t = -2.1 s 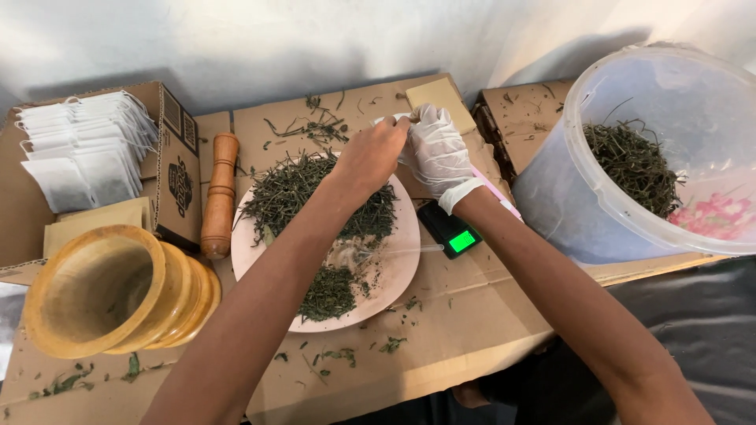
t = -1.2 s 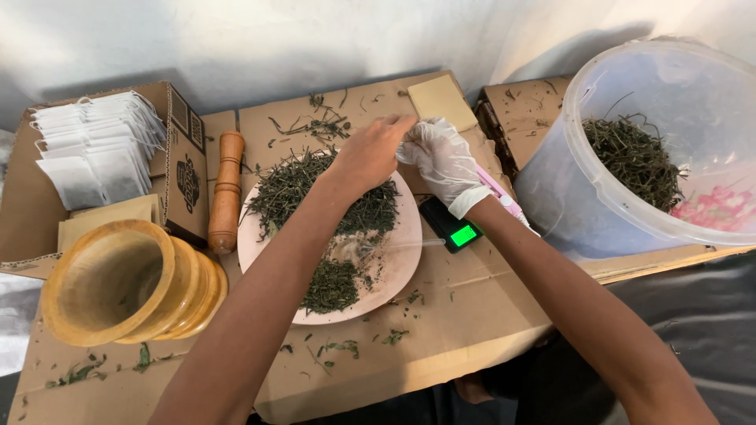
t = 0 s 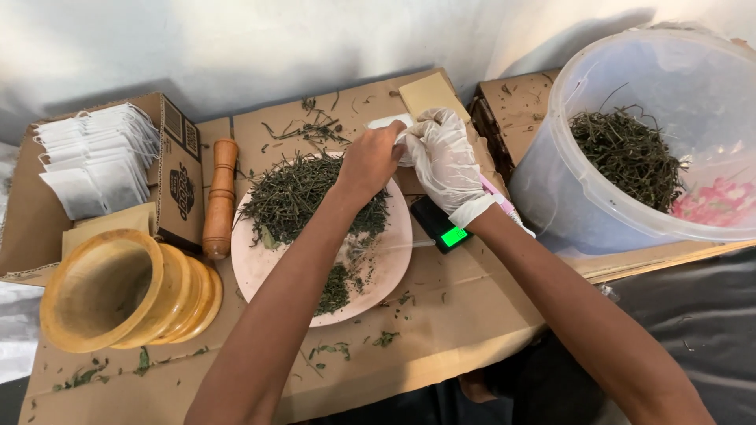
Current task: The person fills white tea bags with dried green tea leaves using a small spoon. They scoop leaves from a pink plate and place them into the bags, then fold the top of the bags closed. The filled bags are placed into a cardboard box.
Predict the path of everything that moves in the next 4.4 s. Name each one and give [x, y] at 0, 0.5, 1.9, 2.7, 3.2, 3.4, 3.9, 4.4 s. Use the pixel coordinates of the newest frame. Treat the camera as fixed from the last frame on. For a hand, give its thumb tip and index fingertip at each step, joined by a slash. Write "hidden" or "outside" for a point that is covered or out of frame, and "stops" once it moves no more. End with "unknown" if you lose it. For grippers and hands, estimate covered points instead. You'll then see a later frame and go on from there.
white tea bag: hidden [398, 149] [321, 260] [328, 276] [331, 276] [325, 276] [331, 277] [318, 277]
left hand: [399, 149]/[403, 131] [397, 149]/[398, 138] [335, 257]/[325, 254] [318, 270]/[319, 273] [328, 279]/[320, 253] [334, 282]/[328, 267] [326, 281]/[326, 278] [310, 277]/[315, 272]
right hand: [409, 136]/[410, 134] [389, 149]/[388, 134] [336, 251]/[333, 240] [341, 270]/[336, 269] [338, 282]/[337, 268] [344, 277]/[344, 267] [345, 273]/[347, 263] [338, 290]/[326, 268]

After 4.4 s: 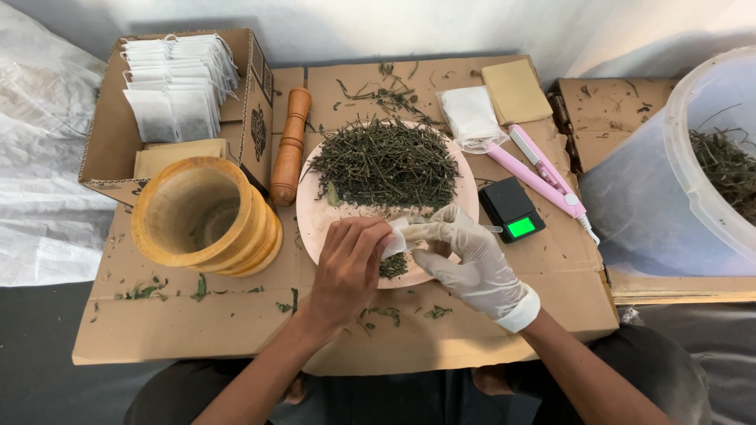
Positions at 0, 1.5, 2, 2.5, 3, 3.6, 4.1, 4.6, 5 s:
white tea bag: [395, 238] [412, 246] [408, 246] [402, 247] [407, 255] [407, 268] [369, 228] [354, 226] [358, 229]
clear plastic spoon: [474, 228] [474, 228] [474, 228] [474, 228] [474, 228] [474, 228] [433, 220] [424, 212] [428, 198]
left hand: [389, 236]/[393, 233] [421, 259]/[415, 220] [406, 248]/[415, 218] [402, 242]/[410, 217] [407, 250]/[418, 244] [425, 298]/[421, 246] [382, 247]/[373, 216] [370, 242]/[356, 205] [377, 246]/[362, 207]
right hand: [410, 255]/[402, 231] [422, 244]/[418, 239] [406, 261]/[400, 241] [403, 251]/[401, 234] [402, 265]/[391, 250] [411, 285]/[417, 282] [448, 231]/[441, 209] [453, 230]/[448, 217] [461, 223]/[449, 216]

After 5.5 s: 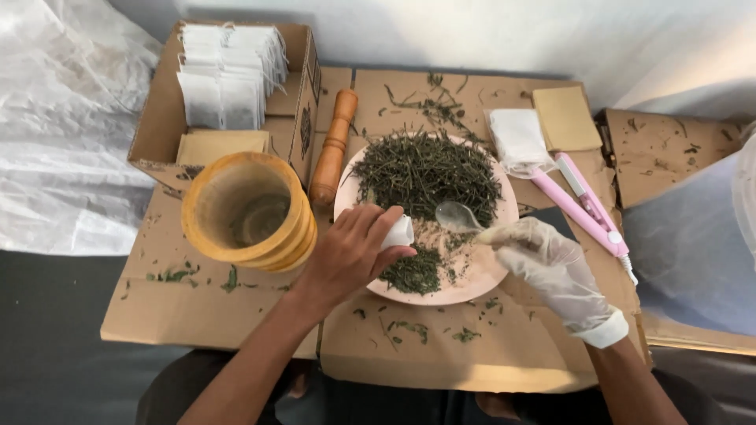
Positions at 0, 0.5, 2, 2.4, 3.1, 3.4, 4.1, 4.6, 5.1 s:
white tea bag: [398, 234] [398, 238] [414, 258] [420, 259] [413, 236] [415, 233] [418, 233] [426, 241] [414, 229]
clear plastic spoon: [472, 226] [480, 235] [474, 251] [479, 248] [463, 236] [453, 228] [488, 220] [476, 246] [495, 230]
left hand: [414, 254]/[403, 210] [416, 261]/[405, 213] [432, 279]/[426, 234] [440, 281]/[434, 223] [436, 259]/[424, 199] [436, 263]/[419, 197] [436, 256]/[423, 201] [443, 266]/[436, 211] [431, 252]/[420, 201]
right hand: [485, 256]/[481, 235] [496, 237]/[495, 226] [489, 239]/[482, 238] [491, 233]/[478, 232] [428, 207]/[420, 211] [451, 198]/[441, 203] [486, 185]/[475, 196] [465, 235]/[455, 228] [514, 219]/[508, 219]

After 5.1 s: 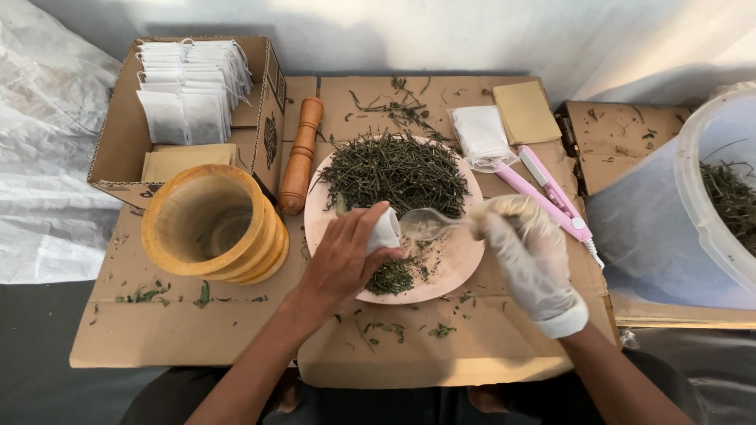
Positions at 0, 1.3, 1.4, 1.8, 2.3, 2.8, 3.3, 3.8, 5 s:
white tea bag: [384, 230] [372, 231] [371, 231] [377, 236] [396, 253] [401, 254] [393, 248] stops
clear plastic spoon: [442, 223] [424, 253] [426, 246] [448, 225] [435, 241] [432, 252] [429, 253] [437, 218] [432, 241]
left hand: [402, 252]/[388, 202] [389, 251]/[378, 204] [388, 253]/[377, 204] [393, 257]/[383, 211] [410, 277]/[402, 227] [413, 278]/[405, 228] [412, 271]/[398, 219] stops
right hand: [476, 213]/[471, 213] [440, 224]/[437, 234] [453, 219]/[448, 226] [490, 192]/[476, 204] [462, 218]/[450, 225] [458, 241]/[443, 242] [451, 283]/[440, 263] [479, 221]/[462, 217] [468, 238]/[449, 235]

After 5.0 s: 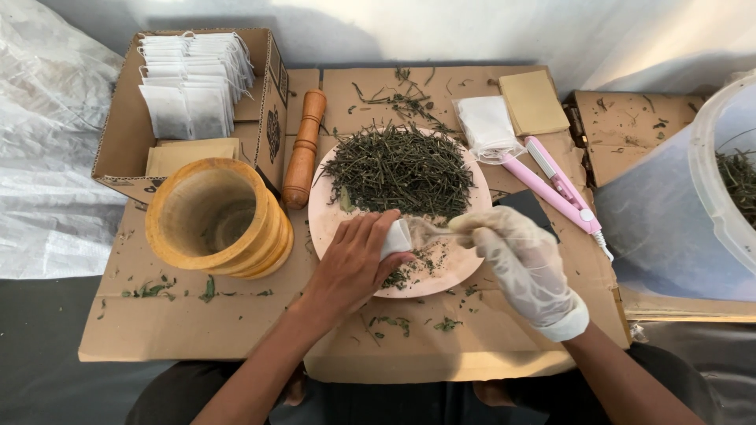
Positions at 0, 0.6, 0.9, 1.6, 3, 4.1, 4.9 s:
white tea bag: [396, 238] [370, 219] [367, 223] [369, 231] [410, 243] [402, 232] [375, 217]
clear plastic spoon: [437, 231] [408, 252] [439, 211] [430, 235] [433, 245] [435, 240] [411, 248]
left hand: [412, 259]/[399, 211] [386, 236]/[370, 193] [380, 237]/[369, 196] [379, 248]/[374, 206] [420, 265]/[413, 222] [414, 252]/[401, 206] [385, 239]/[377, 196]
right hand: [473, 228]/[454, 225] [427, 236]/[418, 237] [465, 205]/[456, 198] [450, 212]/[443, 216] [448, 238]/[431, 236] [469, 268]/[456, 251] [439, 226]/[427, 228]

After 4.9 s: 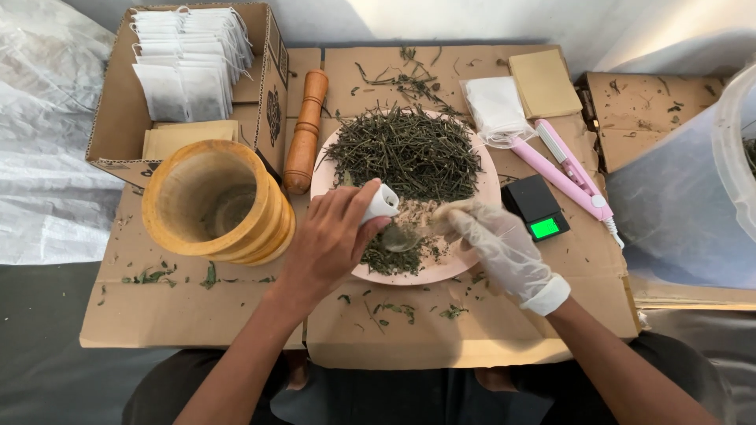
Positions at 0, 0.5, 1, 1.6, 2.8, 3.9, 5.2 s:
white tea bag: [379, 203] [375, 209] [377, 211] [387, 215] [401, 218] [408, 232] [406, 225]
clear plastic spoon: [416, 235] [421, 231] [455, 213] [432, 227] [454, 201] [434, 236] [434, 233]
left hand: [390, 226]/[381, 181] [384, 230]/[377, 188] [385, 232]/[378, 189] [393, 234]/[389, 196] [408, 238]/[402, 198] [414, 253]/[412, 209] [407, 239]/[407, 199]
right hand: [445, 213]/[433, 215] [451, 209]/[442, 212] [488, 187]/[477, 193] [451, 206]/[447, 214] [500, 178]/[482, 186] [441, 228]/[425, 220] [466, 246]/[447, 237]

